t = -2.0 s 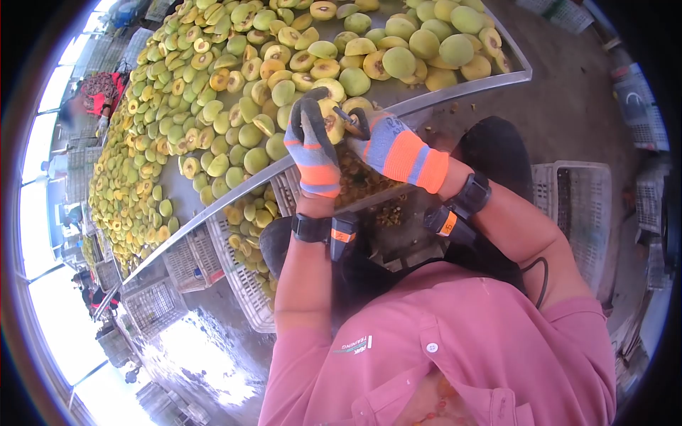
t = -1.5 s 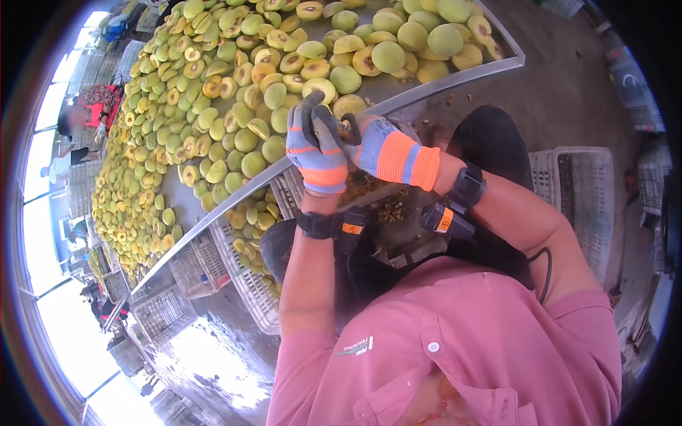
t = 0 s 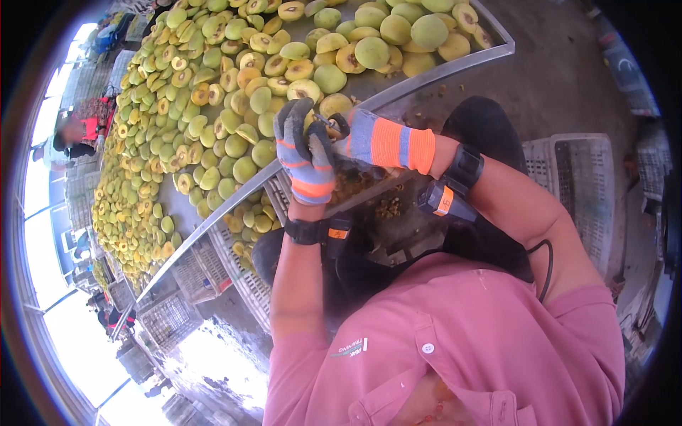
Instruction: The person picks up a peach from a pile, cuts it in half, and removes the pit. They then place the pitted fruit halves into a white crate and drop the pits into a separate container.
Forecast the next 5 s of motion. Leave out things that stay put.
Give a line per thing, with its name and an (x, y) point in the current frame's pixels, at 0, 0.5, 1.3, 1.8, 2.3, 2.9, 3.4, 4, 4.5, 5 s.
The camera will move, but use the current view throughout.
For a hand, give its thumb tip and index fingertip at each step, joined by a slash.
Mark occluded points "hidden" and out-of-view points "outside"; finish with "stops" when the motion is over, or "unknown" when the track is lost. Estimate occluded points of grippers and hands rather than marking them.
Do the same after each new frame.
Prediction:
wooden-handled pitting knife: (332, 128) (329, 130) (338, 135) (348, 129) (335, 131) (334, 125) (333, 101) (328, 111) (329, 127) (334, 138)
yellow-green peach half: (312, 125) (307, 123) (306, 138) (319, 127) (321, 132) (318, 124) (309, 130) (305, 124) (310, 127) (313, 138)
left hand: (311, 128)/(309, 105) (308, 127)/(305, 104) (306, 137)/(302, 112) (322, 116)/(322, 103) (299, 120)/(315, 110) (296, 109)/(307, 99) (300, 119)/(301, 98) (279, 116)/(292, 103) (294, 119)/(304, 104) (300, 120)/(316, 114)
right hand: (333, 150)/(345, 152) (321, 157)/(337, 167) (333, 156)/(325, 144) (349, 149)/(351, 140) (343, 156)/(346, 145) (340, 144)/(348, 135) (311, 125)/(324, 119) (324, 136)/(335, 123) (329, 150)/(346, 143) (344, 158)/(352, 152)

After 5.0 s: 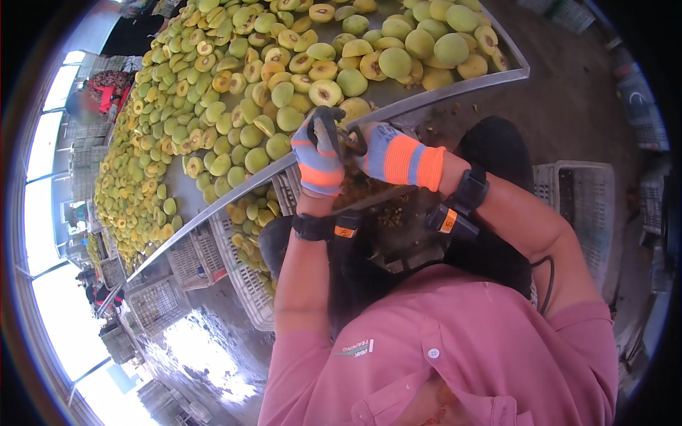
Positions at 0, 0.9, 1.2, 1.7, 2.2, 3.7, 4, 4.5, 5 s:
wooden-handled pitting knife: (351, 138) (354, 141) (361, 134) (392, 117) (415, 128) (359, 137) (363, 135) (359, 135) (359, 129)
yellow-green peach half: (332, 134) (330, 129) (336, 123) (377, 99) (392, 110) (334, 131) (337, 127) (335, 127) (344, 126)
left hand: (324, 115)/(338, 113) (336, 116)/(336, 119) (345, 115)/(341, 113) (388, 91)/(384, 77) (405, 96)/(402, 92) (339, 118)/(342, 109) (346, 122)/(349, 108) (341, 120)/(348, 113) (339, 111)/(350, 106)
right hand: (358, 159)/(367, 155) (353, 157)/(358, 147) (361, 150)/(362, 143) (375, 130)/(373, 124) (418, 152)/(406, 139) (356, 158)/(366, 162) (365, 159)/(373, 165) (355, 158)/(364, 159) (361, 148)/(372, 145)

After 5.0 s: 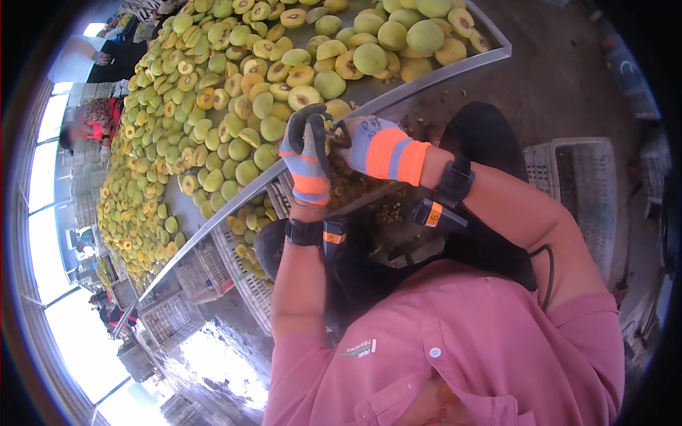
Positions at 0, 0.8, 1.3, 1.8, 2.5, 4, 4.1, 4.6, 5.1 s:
wooden-handled pitting knife: (338, 132) (338, 142) (340, 141) (341, 148) (349, 152) (345, 161) (344, 160) (363, 167) (356, 186)
yellow-green peach half: (320, 132) (324, 137) (331, 134) (317, 140) (321, 143) (324, 148) (322, 143) (254, 188) (248, 226)
left hand: (313, 117)/(324, 111) (318, 128)/(324, 117) (324, 121)/(333, 111) (324, 134)/(328, 121) (327, 135)/(331, 118) (329, 136)/(339, 128) (330, 135)/(334, 126) (258, 180)/(258, 171) (254, 223)/(253, 219)
right hand: (342, 151)/(354, 146) (335, 161)/(347, 156) (335, 165)/(338, 169) (351, 170)/(342, 179) (358, 169)/(352, 189) (350, 170)/(355, 184) (343, 189)/(350, 188) (367, 183)/(369, 170) (360, 199)/(363, 190)

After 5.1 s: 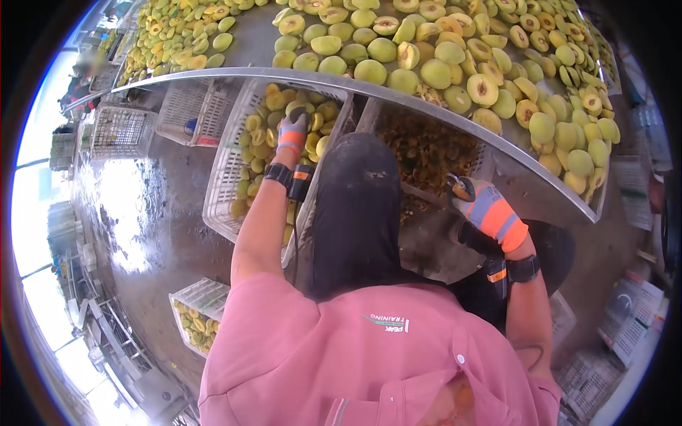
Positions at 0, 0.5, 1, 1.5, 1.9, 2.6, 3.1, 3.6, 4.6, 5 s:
wooden-handled pitting knife: (459, 187) (459, 178) (466, 172) (498, 135) (480, 128) (484, 131) (470, 140) (481, 157) (494, 133) (479, 138)
yellow-green peach half: (407, 55) (407, 55) (407, 55) (450, 97) (452, 107) (464, 116) (453, 127) (471, 124) (460, 122) (461, 125)
left hand: (304, 113)/(304, 109) (326, 101)/(324, 104) (405, 59)/(415, 38) (472, 96)/(469, 83) (469, 110)/(468, 89) (478, 91)/(490, 103) (470, 98)/(476, 110) (489, 111)/(494, 102) (481, 144)/(481, 113) (484, 107)/(488, 110)
right hand: (454, 200)/(458, 195) (453, 191)/(459, 182) (462, 185)/(467, 180) (481, 142)/(476, 135) (463, 136)/(460, 130) (479, 156)/(490, 158) (466, 159)/(475, 158) (479, 170)/(473, 164) (486, 147)/(495, 141) (478, 158)/(483, 159)

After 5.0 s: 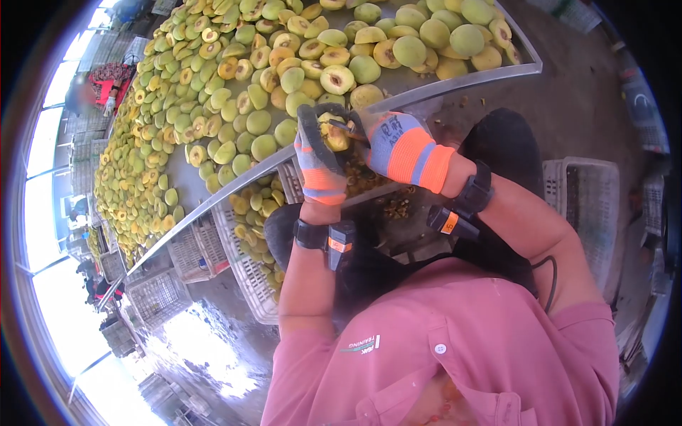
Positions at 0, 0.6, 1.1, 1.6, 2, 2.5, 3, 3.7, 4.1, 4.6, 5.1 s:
wooden-handled pitting knife: (351, 129) (355, 137) (364, 164) (364, 156) (377, 147) (341, 132) (373, 139) (373, 162) (370, 129) (387, 91) (390, 92)
yellow-green peach half: (334, 132) (335, 130) (338, 151) (342, 144) (336, 147) (323, 155) (263, 175) hidden hidden hidden hidden
pale peach half with dark red pit: (337, 80) (337, 80) (337, 80) (337, 80) (337, 80) (337, 80) (337, 80) (337, 80) (337, 80) (342, 86) (342, 99)
left hand: (318, 114)/(328, 107) (321, 116)/(334, 104) (343, 143)/(346, 124) (338, 132)/(353, 124) (343, 146)/(331, 125) (324, 144)/(316, 127) (229, 169)/(249, 155) (254, 215)/(253, 209) (218, 178)/(218, 169) (343, 89)/(327, 70) (326, 91)/(339, 78)
right hand: (361, 146)/(372, 138) (355, 159)/(357, 156) (378, 169)/(379, 187) (377, 162)/(364, 179) (400, 179)/(398, 184) (338, 159)/(333, 139) (383, 148)/(386, 137) (381, 175)/(389, 163) (370, 143)/(379, 130) (383, 110)/(385, 103) (362, 108)/(367, 126)

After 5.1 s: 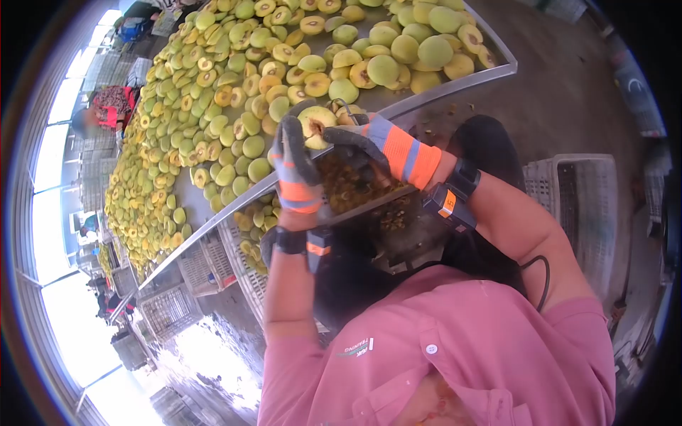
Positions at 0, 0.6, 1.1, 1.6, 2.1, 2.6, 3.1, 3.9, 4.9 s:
wooden-handled pitting knife: (354, 117) (337, 138) (338, 144) (340, 149) (338, 143) (345, 154) (347, 154) (343, 157) (344, 169)
pale peach half with dark red pit: (315, 127) (310, 145) (319, 146) (323, 149) (320, 144) (324, 146) (324, 144) (321, 142) (321, 158)
left hand: (298, 123)/(309, 109) (297, 135)/(300, 123) (302, 135)/(317, 125) (306, 139)/(321, 129) (306, 132)/(316, 122) (324, 135)/(332, 132) (330, 133)/(327, 129) (330, 135)/(335, 125) (329, 154)/(326, 145)
right hand: (328, 135)/(338, 149) (330, 158)/(340, 150) (329, 164)/(352, 163) (340, 172)/(347, 161) (332, 163)/(343, 161) (346, 172)/(353, 167) (342, 174)/(352, 170) (345, 161)/(344, 180) (341, 186)/(333, 179)

